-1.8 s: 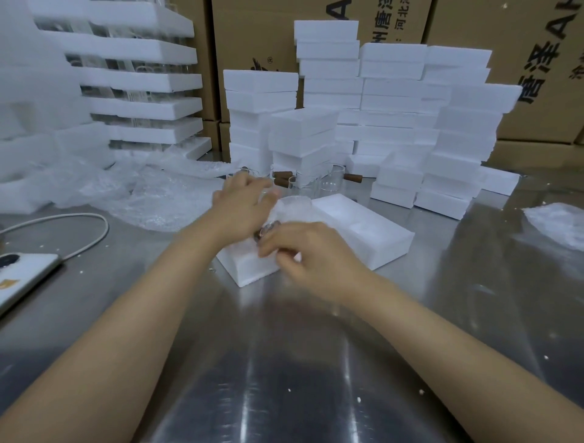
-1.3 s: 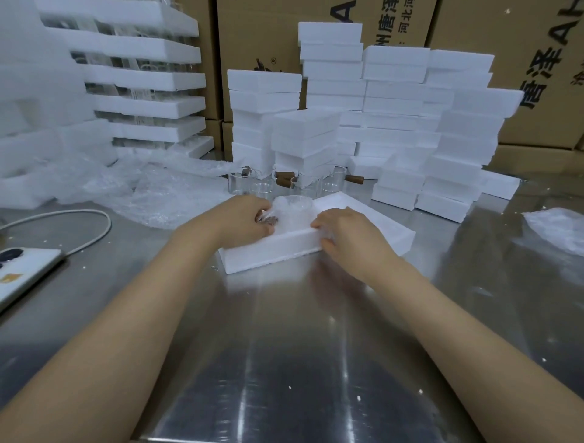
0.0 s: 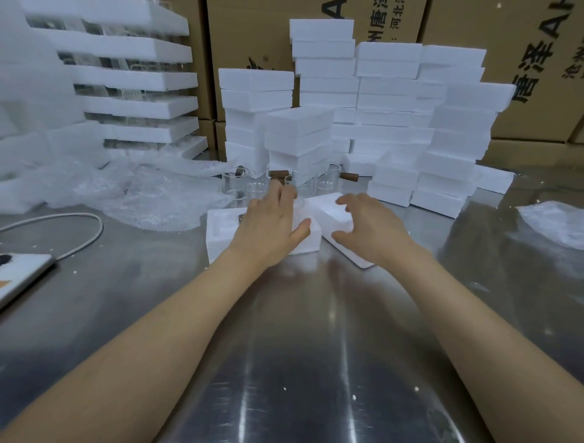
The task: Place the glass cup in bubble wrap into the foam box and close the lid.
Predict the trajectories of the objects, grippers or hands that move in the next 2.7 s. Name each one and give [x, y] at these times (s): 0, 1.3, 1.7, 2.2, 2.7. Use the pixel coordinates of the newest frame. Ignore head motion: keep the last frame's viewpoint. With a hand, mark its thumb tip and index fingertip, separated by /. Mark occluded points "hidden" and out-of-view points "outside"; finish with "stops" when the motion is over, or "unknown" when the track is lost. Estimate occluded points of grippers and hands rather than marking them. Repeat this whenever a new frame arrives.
white foam box base: [263, 235] [286, 239] stops
white foam box lid: [342, 227] [296, 172] [287, 200] [289, 201] [290, 204]
left hand: [304, 216]/[292, 201] [249, 165]/[251, 166] [252, 190]/[252, 193] [253, 191]/[249, 189] [252, 190]/[259, 194]
right hand: [335, 229]/[337, 200] [326, 178]/[343, 168] [333, 192]/[324, 182] [339, 198]/[330, 191] [315, 238]/[332, 193]

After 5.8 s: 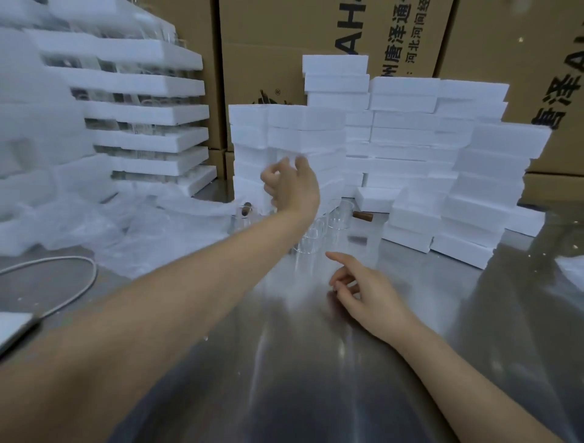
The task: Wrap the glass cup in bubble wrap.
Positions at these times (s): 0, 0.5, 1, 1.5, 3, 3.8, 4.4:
white foam box half: [418, 209] [418, 209] [418, 209] [408, 210] [302, 283] [298, 278] [269, 274]
white foam box half: [408, 236] [408, 236] [408, 236] [408, 236] [401, 227] [365, 276] [332, 294]
left hand: [293, 155]/[287, 159] [313, 283]/[317, 302] [317, 285]/[318, 300] [322, 282]/[318, 294] [271, 264]/[279, 246] [251, 245]/[258, 243] [250, 257]/[256, 243]
right hand: [336, 285]/[321, 254] [355, 283]/[337, 274] [408, 252]/[406, 210] [412, 233]/[401, 201] [396, 250]/[402, 222] [389, 272]/[398, 298] [335, 303]/[332, 296]

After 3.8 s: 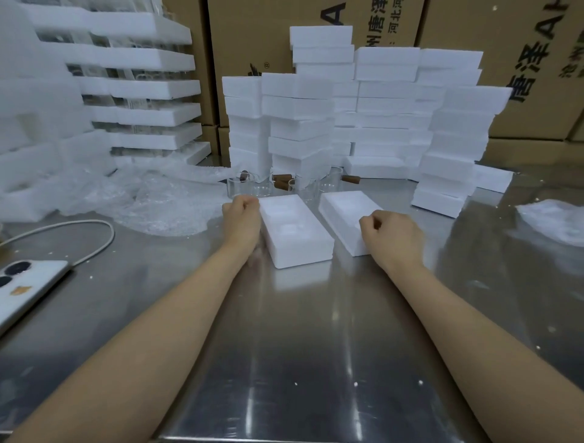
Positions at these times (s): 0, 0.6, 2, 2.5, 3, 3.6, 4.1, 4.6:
white foam box half: [295, 229] [269, 226] [275, 228] [274, 230] [262, 209] stops
white foam box half: [352, 220] [325, 231] [343, 239] [338, 243] [323, 216] stops
glass cup with wooden handle: [304, 190] [304, 190] [304, 190] [296, 187] [338, 174] [316, 201] [317, 191] [310, 185]
left hand: [252, 201]/[258, 201] [251, 213]/[256, 199] [343, 275]/[323, 246] [346, 278]/[325, 244] [316, 241]/[305, 207] [328, 219]/[321, 207] [319, 206]/[306, 193] [296, 195]/[314, 197]
right hand: [373, 217]/[380, 236] [328, 238]/[325, 237] [340, 185]/[328, 179] [297, 187]/[302, 189] [349, 184]/[351, 186] [335, 198]/[328, 185] [332, 195]/[326, 180] [312, 208]/[332, 171]

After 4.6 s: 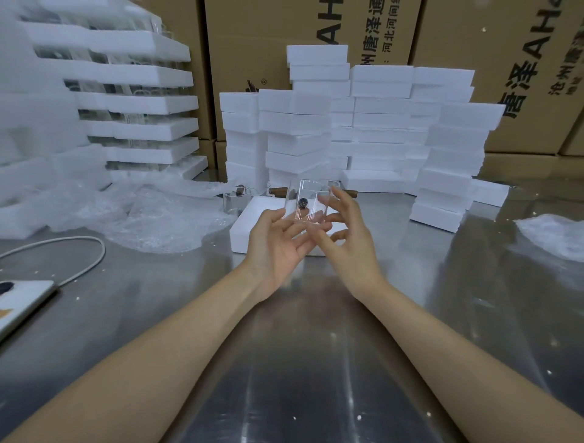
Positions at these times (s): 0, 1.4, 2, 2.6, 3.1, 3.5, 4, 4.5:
glass cup with wooden handle: [308, 201] [289, 202] [293, 206] [295, 204] [287, 213] [292, 194] [316, 204] [309, 199]
left hand: [294, 211]/[312, 213] [275, 205]/[299, 212] [277, 214]/[304, 218] [258, 201]/[293, 200] [254, 203]/[290, 205] [267, 194]/[290, 200] [255, 197]/[271, 196] [193, 232]/[183, 234]
right hand: [310, 225]/[331, 187] [346, 206]/[345, 189] [333, 211]/[327, 199] [331, 221]/[314, 204] [323, 227]/[309, 212] [331, 216]/[318, 204] [339, 219]/[322, 219] [331, 221]/[317, 223]

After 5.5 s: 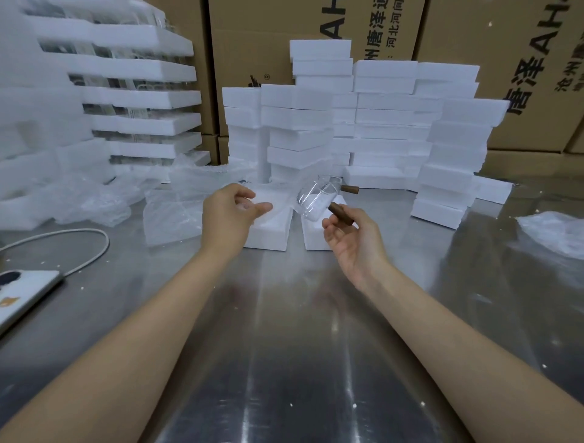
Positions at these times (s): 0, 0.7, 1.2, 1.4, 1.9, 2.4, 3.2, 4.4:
glass cup with wooden handle: [318, 197] [327, 193] [335, 189] [333, 192] [329, 193] [332, 195] [314, 208] [301, 210]
clear bubble wrap bag: [251, 197] [283, 201] [272, 193] [244, 166] [227, 208] [227, 219] [245, 223] [290, 194]
left hand: [269, 201]/[255, 197] [288, 194]/[286, 202] [257, 186]/[268, 189] [203, 185]/[200, 167] [246, 177]/[245, 178] [267, 210]/[277, 225] [270, 214]/[268, 219] [334, 229]/[334, 237]
right hand: [340, 206]/[330, 207] [350, 205]/[342, 203] [360, 207]/[354, 207] [363, 206]/[359, 207] [362, 207]/[354, 208] [359, 207]/[352, 206] [339, 212]/[328, 202] [316, 217]/[310, 218]

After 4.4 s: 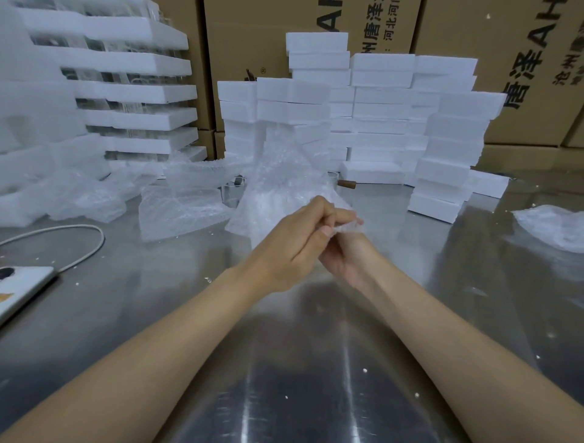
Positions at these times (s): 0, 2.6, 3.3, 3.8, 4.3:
glass cup with wooden handle: [297, 205] [278, 183] [310, 205] [316, 212] [307, 203]
clear bubble wrap bag: [285, 187] [311, 185] [324, 184] [332, 204] [314, 208]
left hand: [329, 222]/[329, 231] [272, 169]/[263, 173] [324, 220]/[303, 192] [325, 223]/[322, 208] [320, 211]/[304, 194]
right hand: [312, 211]/[306, 213] [346, 190]/[335, 184] [331, 200]/[321, 208] [321, 221]/[318, 203] [330, 191]/[313, 201]

